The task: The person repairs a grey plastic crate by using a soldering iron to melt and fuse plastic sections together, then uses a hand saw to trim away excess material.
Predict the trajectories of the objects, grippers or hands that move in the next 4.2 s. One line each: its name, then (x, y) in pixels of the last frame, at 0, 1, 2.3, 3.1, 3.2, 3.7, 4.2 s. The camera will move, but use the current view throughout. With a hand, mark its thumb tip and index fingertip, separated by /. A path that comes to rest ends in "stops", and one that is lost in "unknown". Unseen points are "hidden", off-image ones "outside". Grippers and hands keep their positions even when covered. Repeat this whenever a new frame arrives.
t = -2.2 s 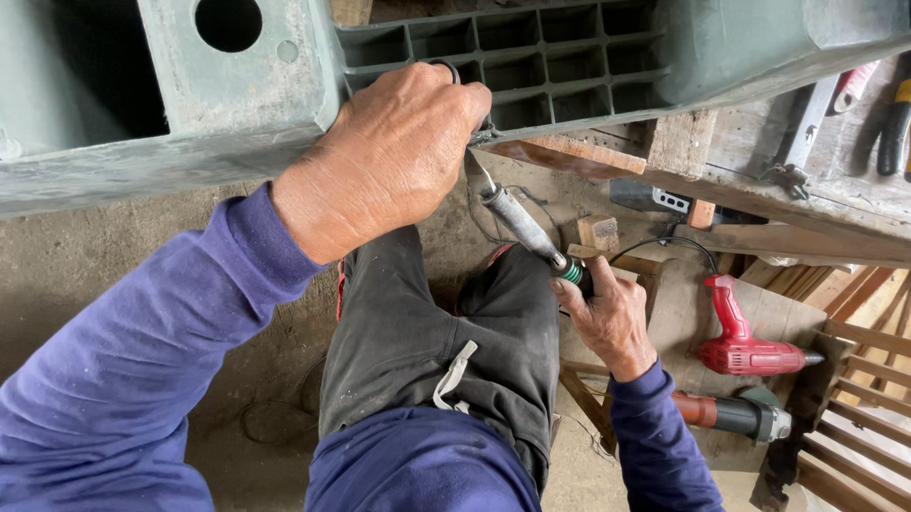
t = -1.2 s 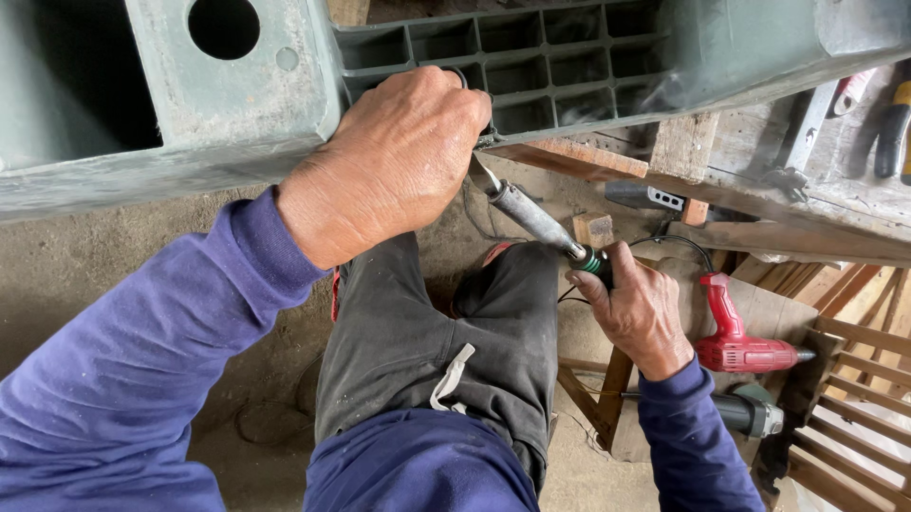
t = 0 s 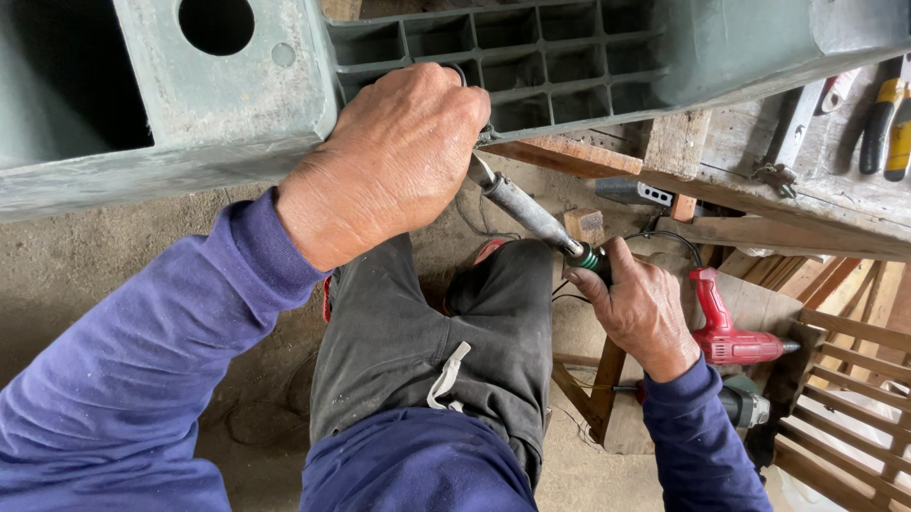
soldering iron with green and black handle: (565, 243) (621, 271) outside outside outside outside hidden
left hand: (456, 128)/(455, 126) (613, 220)/(616, 199) unknown
right hand: (570, 273)/(605, 262) (600, 318)/(570, 302) outside outside outside outside unknown

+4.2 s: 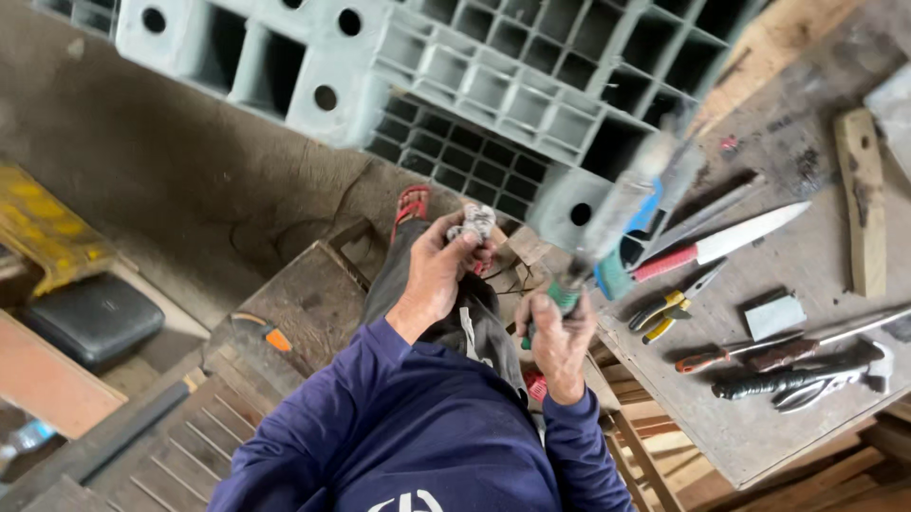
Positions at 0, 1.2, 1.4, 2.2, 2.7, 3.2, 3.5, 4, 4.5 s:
soldering iron with green and black handle: (581, 266) (472, 280) (469, 292) (438, 268) (431, 245) (432, 240) (429, 239) (419, 246) (417, 250)
crumpled grey rag: (475, 226) (367, 194) (388, 179) (463, 50) (420, 78) (424, 78) (425, 82) (429, 86) (434, 92)
left hand: (471, 231)/(477, 210) (396, 198)/(389, 189) (408, 193)/(405, 179) (459, 83)/(479, 51) (422, 103)/(438, 89) (423, 104)/(439, 90) (425, 106)/(440, 94) stops
right hand: (542, 297)/(542, 289) (446, 313)/(460, 307) (437, 325)/(458, 307) (407, 302)/(444, 295) (410, 290)/(448, 260) (409, 290)/(446, 255) (407, 287)/(443, 251) (395, 288)/(435, 258) (388, 288)/(431, 262)

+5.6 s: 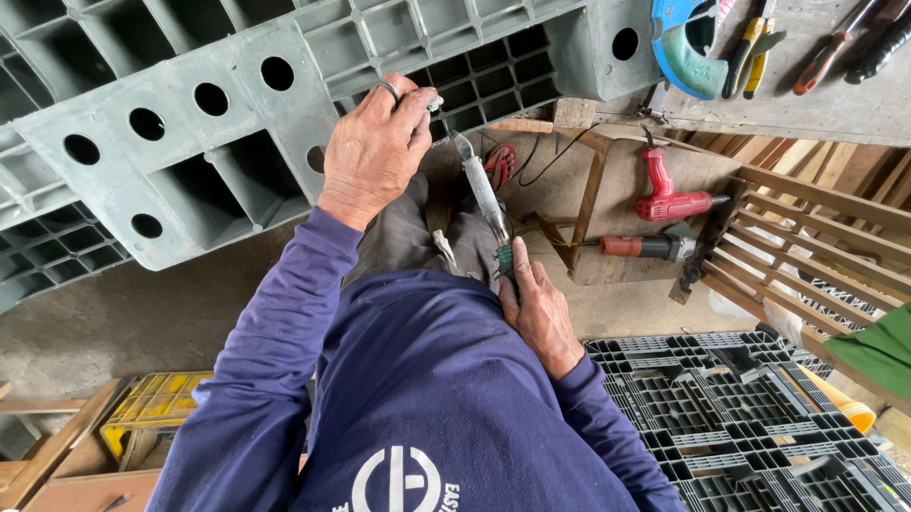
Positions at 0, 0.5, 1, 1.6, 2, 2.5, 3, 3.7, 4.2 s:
soldering iron with green and black handle: (500, 235) (498, 232) (470, 241) (468, 242) (463, 243) (470, 253) (470, 254) (531, 243) (567, 212)
crumpled grey rag: (433, 104) (432, 100) (436, 100) (440, 106) (453, 99) (467, 69) (461, 75) (489, 79) (493, 85)
left hand: (425, 116)/(428, 95) (423, 115)/(428, 92) (429, 113)/(431, 87) (433, 115)/(441, 90) (440, 114)/(455, 86) (456, 79)/(473, 58) (458, 85)/(471, 58) (486, 90)/(495, 61) (493, 97)/(494, 73)
right hand: (502, 284)/(523, 235) (502, 282)/(521, 232) (482, 289)/(490, 242) (475, 287)/(490, 240) (462, 291)/(484, 247) (460, 298)/(491, 260) (463, 299)/(478, 266) (542, 319)/(534, 271) (606, 246)/(583, 252)

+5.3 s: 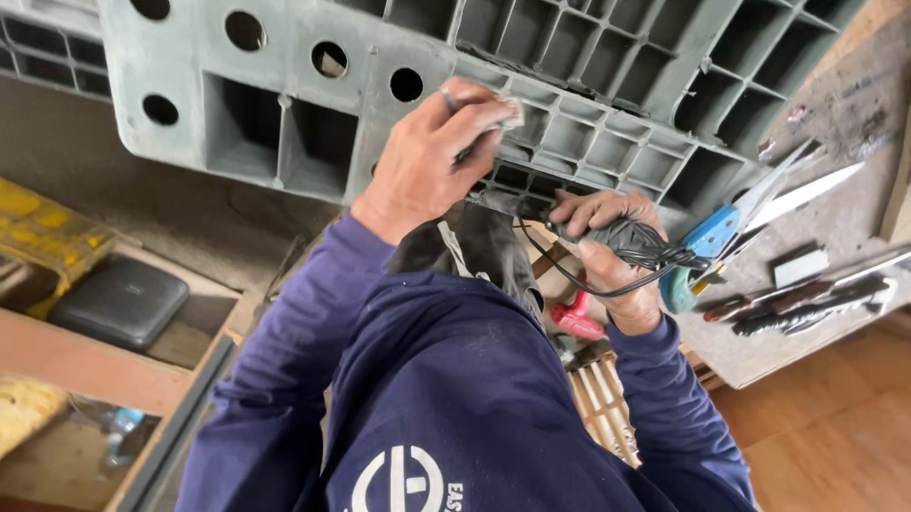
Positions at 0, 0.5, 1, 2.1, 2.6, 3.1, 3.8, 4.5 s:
soldering iron with green and black handle: (558, 223) (548, 209) (541, 207) (528, 213) (519, 214) (508, 214) (524, 211) (519, 214)
crumpled grey rag: (504, 118) (455, 138) (453, 140) (448, 141) (455, 137) (466, 134) (472, 126) (501, 249)
left hand: (492, 137)/(506, 112) (454, 148)/(451, 124) (456, 146)/(450, 122) (453, 148)/(446, 124) (460, 145)/(452, 120) (471, 142)/(462, 118) (478, 135)/(469, 111) (520, 255)/(502, 235)
right hand: (580, 247)/(597, 222) (590, 211)/(607, 196) (589, 205)/(604, 190) (568, 199)/(591, 196) (545, 191)/(566, 189) (528, 198)/(550, 185) (541, 192)/(564, 178) (524, 233)/(541, 192)

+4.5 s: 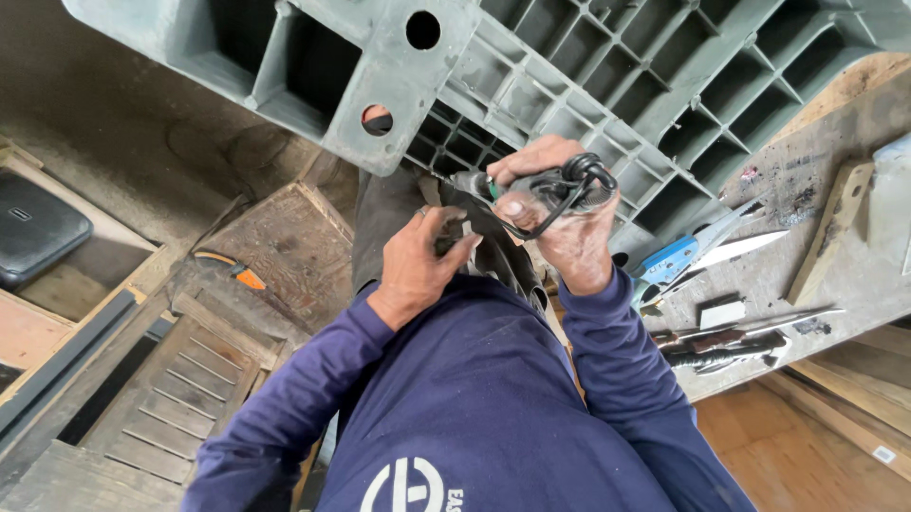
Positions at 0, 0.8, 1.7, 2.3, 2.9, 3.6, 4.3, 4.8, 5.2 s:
soldering iron with green and black handle: (495, 186) (538, 182) (522, 184) (504, 176) (517, 179) stops
left hand: (474, 241)/(459, 218) (446, 236)/(441, 224) (479, 136)/(468, 125) (476, 140)/(464, 128) (482, 142)/(468, 129) stops
right hand: (498, 205)/(520, 169) (581, 151)/(591, 152) (557, 173)/(564, 173) (546, 167)/(550, 156) (559, 148)/(570, 153) (554, 139)/(568, 144) (562, 149)/(570, 144) (588, 150)/(587, 146) (569, 153)/(576, 152)

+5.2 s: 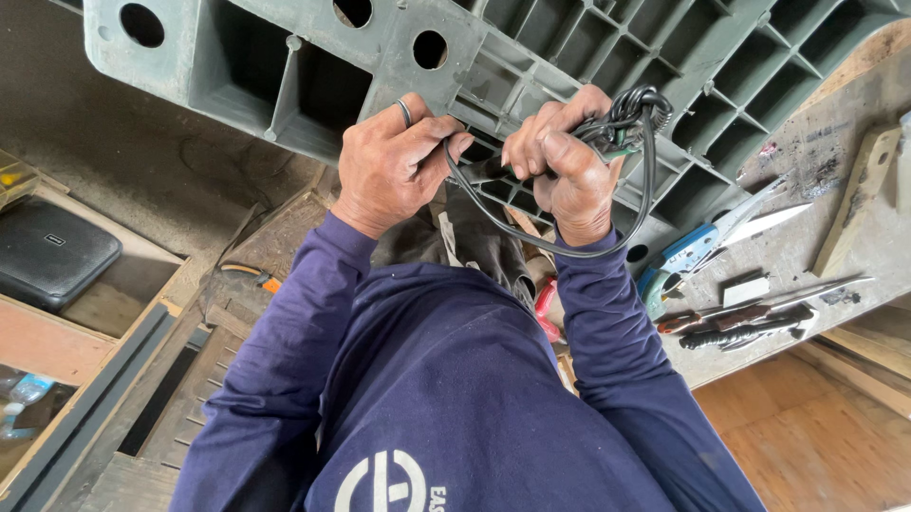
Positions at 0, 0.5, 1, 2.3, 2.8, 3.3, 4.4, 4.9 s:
soldering iron with green and black handle: (510, 166) (512, 169) (509, 163) (501, 146) (565, 203) (539, 330) (544, 272) (504, 262)
crumpled grey rag: hidden hidden hidden hidden hidden (472, 314) (513, 302) (460, 169)
left hand: (471, 137)/(456, 129) (471, 140)/(457, 130) (470, 135)/(457, 121) (466, 120)/(461, 105) (461, 241)/(464, 228) (494, 321)/(493, 355) (518, 339)/(517, 309) (456, 185)/(474, 157)
right hand: (555, 138)/(562, 135) (539, 121)/(559, 123) (537, 103)/(558, 108) (508, 80)/(522, 90) (621, 185)/(631, 176) (494, 392)/(507, 376) (531, 309)/(515, 292) (492, 302)/(514, 273)

